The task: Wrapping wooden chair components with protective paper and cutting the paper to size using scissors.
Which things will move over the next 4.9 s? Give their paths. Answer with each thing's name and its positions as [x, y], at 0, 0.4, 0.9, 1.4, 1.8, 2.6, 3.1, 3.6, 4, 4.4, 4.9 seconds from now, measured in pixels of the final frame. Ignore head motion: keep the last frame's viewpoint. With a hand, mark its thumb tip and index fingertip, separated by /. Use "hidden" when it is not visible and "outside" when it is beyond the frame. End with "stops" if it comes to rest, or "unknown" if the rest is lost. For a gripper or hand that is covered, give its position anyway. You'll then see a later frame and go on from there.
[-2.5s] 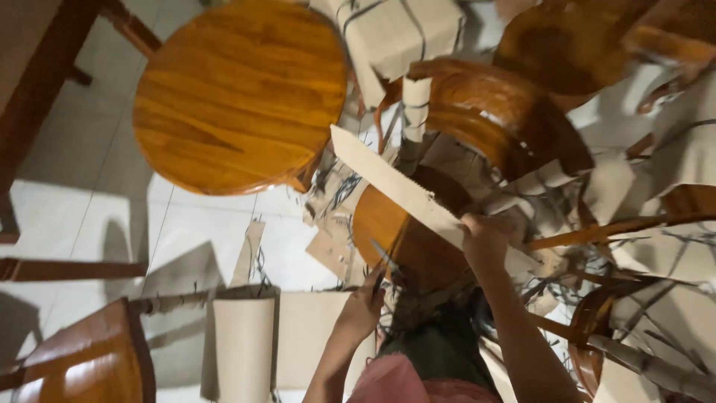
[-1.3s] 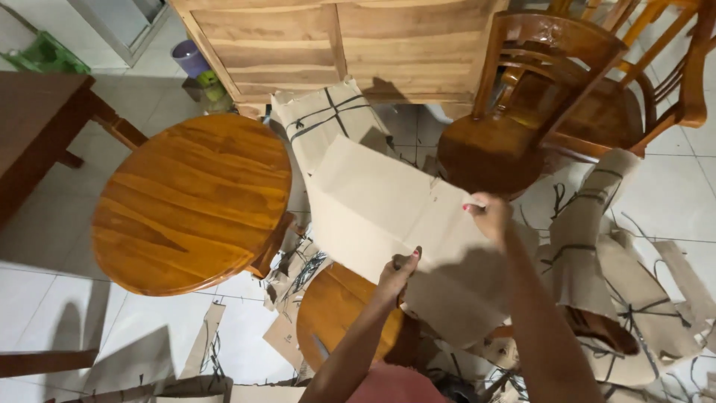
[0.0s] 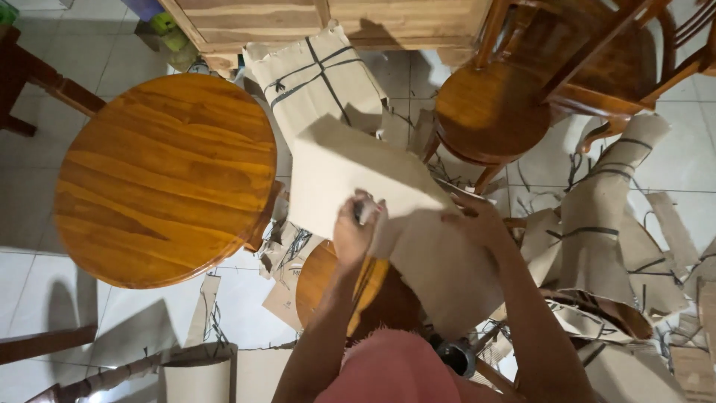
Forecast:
large sheet of brown wrapping paper: [394, 218] [383, 220] [392, 211] [399, 212] [411, 216] [401, 209] [395, 203] [396, 223] [376, 225] [371, 238] [375, 236]
black plastic string: [360, 210] [336, 184] [349, 187] [351, 193] [353, 191] [323, 208] [323, 208] [323, 208] [323, 208] hidden hidden
left hand: [381, 211]/[367, 197] [380, 215]/[394, 153] [387, 200]/[392, 167] [392, 205]/[395, 169] [392, 204]/[395, 169] [340, 199]/[333, 171] [336, 193]/[332, 173] [331, 225]/[326, 206] [308, 218]/[295, 202] [294, 223]/[273, 206] [308, 212]/[278, 200]
right hand: [444, 221]/[452, 197] [428, 238]/[443, 195] [433, 242]/[457, 208] [442, 242]/[465, 228] [452, 256]/[484, 249] [450, 258]/[482, 261] [449, 256]/[479, 249] [460, 267]/[488, 247] [435, 262]/[460, 241] [370, 233]/[364, 193] [356, 217]/[361, 180]

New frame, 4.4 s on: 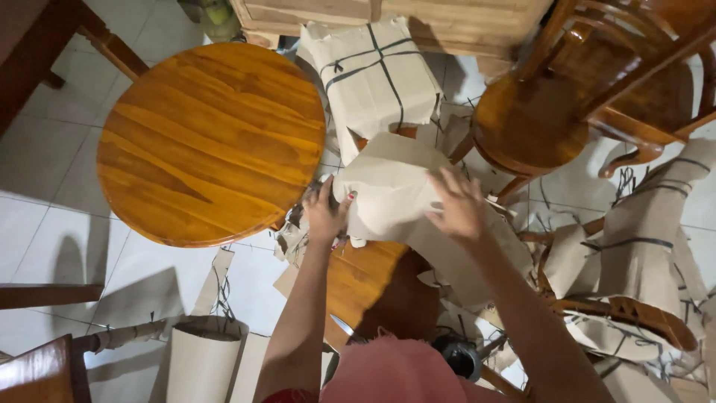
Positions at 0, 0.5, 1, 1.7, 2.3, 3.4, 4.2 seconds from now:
large sheet of brown wrapping paper: [427, 218] [430, 218] [444, 230] [430, 221] [427, 210] [424, 224] [434, 212]
left hand: [352, 194]/[332, 175] [366, 185]/[335, 170] [377, 204]/[342, 205] [352, 232]/[323, 209] [350, 224]/[333, 208] [376, 217]/[352, 210] [373, 215]/[337, 201]
right hand: [427, 214]/[428, 173] [413, 197]/[421, 162] [405, 193]/[420, 170] [359, 202]/[332, 175] [349, 199]/[337, 181] [342, 170]/[341, 170] [397, 164]/[367, 152]

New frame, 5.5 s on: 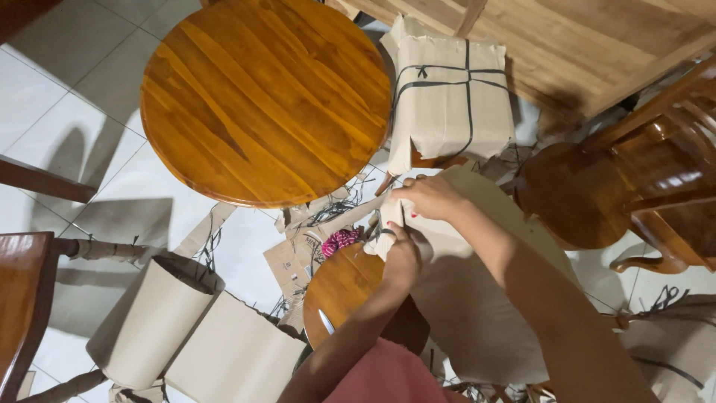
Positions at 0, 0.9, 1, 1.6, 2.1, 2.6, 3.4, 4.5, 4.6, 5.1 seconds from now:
large sheet of brown wrapping paper: [479, 269] [488, 273] [487, 274] [486, 275] [477, 272] [487, 270] [472, 250] [474, 249] [478, 246] [472, 254]
left hand: [412, 252]/[390, 227] [404, 230]/[391, 231] [404, 232]/[389, 232] [400, 239]/[402, 233] [390, 252]/[382, 252] [403, 222]/[403, 186] [420, 220]/[391, 173] [426, 219]/[388, 169] [427, 221]/[392, 169] [429, 217]/[409, 179]
right hand: [417, 210]/[392, 199] [407, 226]/[390, 188] [405, 225]/[387, 189] [405, 226]/[391, 190] [404, 224]/[392, 184] [414, 228]/[414, 184] [454, 162]/[465, 152] [427, 170]/[401, 156] [418, 167]/[394, 161] [425, 179]/[426, 183]

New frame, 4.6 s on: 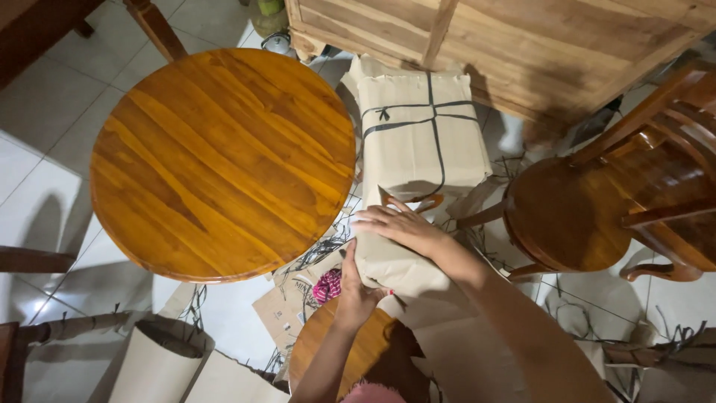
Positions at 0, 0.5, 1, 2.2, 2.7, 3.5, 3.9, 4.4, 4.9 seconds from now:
large sheet of brown wrapping paper: [459, 311] [456, 316] [459, 325] [465, 347] [465, 340] stops
black plastic string: hidden hidden hidden hidden [341, 353] [399, 293] [399, 289] [388, 278] [396, 298]
left hand: [396, 292]/[352, 236] [398, 288]/[372, 245] [397, 292]/[371, 245] [363, 318]/[344, 272] [353, 354]/[352, 372] [376, 339]/[376, 316] [380, 317]/[382, 311] [353, 318]/[363, 331] [375, 324]/[384, 336]
right hand: [381, 231]/[354, 227] [394, 237]/[395, 242] [391, 271]/[412, 260] [386, 287]/[378, 257] [338, 371]/[341, 350] [392, 301]/[386, 290] [367, 308]/[364, 296] [416, 227]/[413, 223] [409, 252]/[390, 250]

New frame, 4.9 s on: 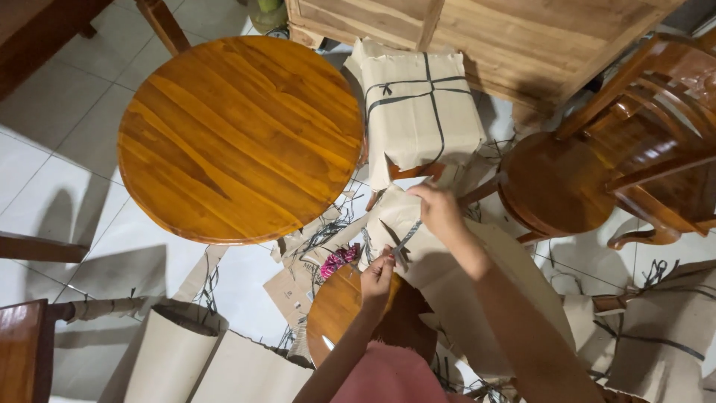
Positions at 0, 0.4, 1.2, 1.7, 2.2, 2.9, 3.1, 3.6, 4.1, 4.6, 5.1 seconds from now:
black plastic string: [409, 234] [398, 238] [405, 227] [403, 224] [404, 235] [396, 240] [396, 232] [402, 245] [405, 240] [429, 214] [391, 237]
left hand: [393, 256]/[401, 267] [386, 252]/[397, 260] [388, 253]/[394, 265] [385, 258]/[390, 269] [390, 259]/[395, 270] [392, 265]/[393, 269] [378, 264]/[381, 264] [399, 261]/[397, 261] [395, 249]/[394, 244] [390, 266]/[389, 253] [384, 257]/[383, 247]
right hand: [419, 195]/[403, 193] [422, 230]/[408, 221] [405, 246]/[399, 241] [424, 192]/[424, 194] [411, 203]/[412, 205] [396, 208]/[413, 199] [406, 194]/[409, 201] [404, 211]/[411, 190] [405, 224]/[415, 203] [475, 164]/[483, 146] [399, 212]/[393, 205]

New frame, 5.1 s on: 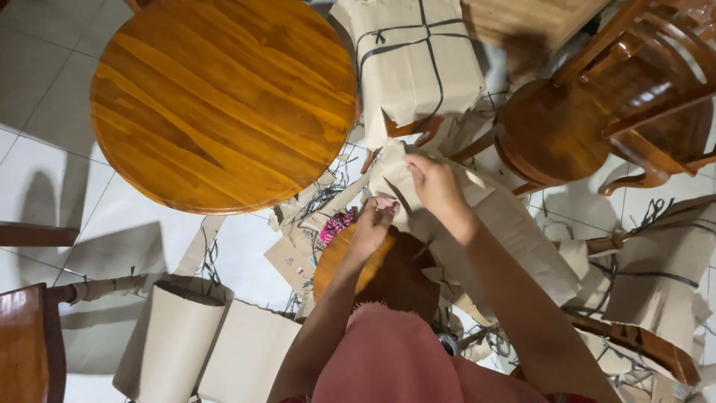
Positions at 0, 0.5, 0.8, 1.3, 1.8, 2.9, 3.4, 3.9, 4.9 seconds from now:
black plastic string: [401, 193] [379, 169] [385, 167] [384, 167] [389, 126] [434, 181] [441, 186] [437, 171] [446, 161]
left hand: [393, 213]/[392, 204] [374, 183]/[376, 148] [365, 163]/[369, 161] [334, 188]/[333, 188] [346, 160]/[346, 157] [356, 197]/[356, 191] [356, 184]/[358, 189] [362, 182]/[362, 176] [368, 175]/[367, 170]
right hand: [408, 165]/[402, 158] [405, 177]/[385, 169] [420, 180]/[402, 173] [444, 152]/[436, 146] [451, 142]/[456, 126] [378, 309]/[377, 298] [377, 285]/[378, 273] [375, 290]/[377, 276] [378, 282]/[379, 275]

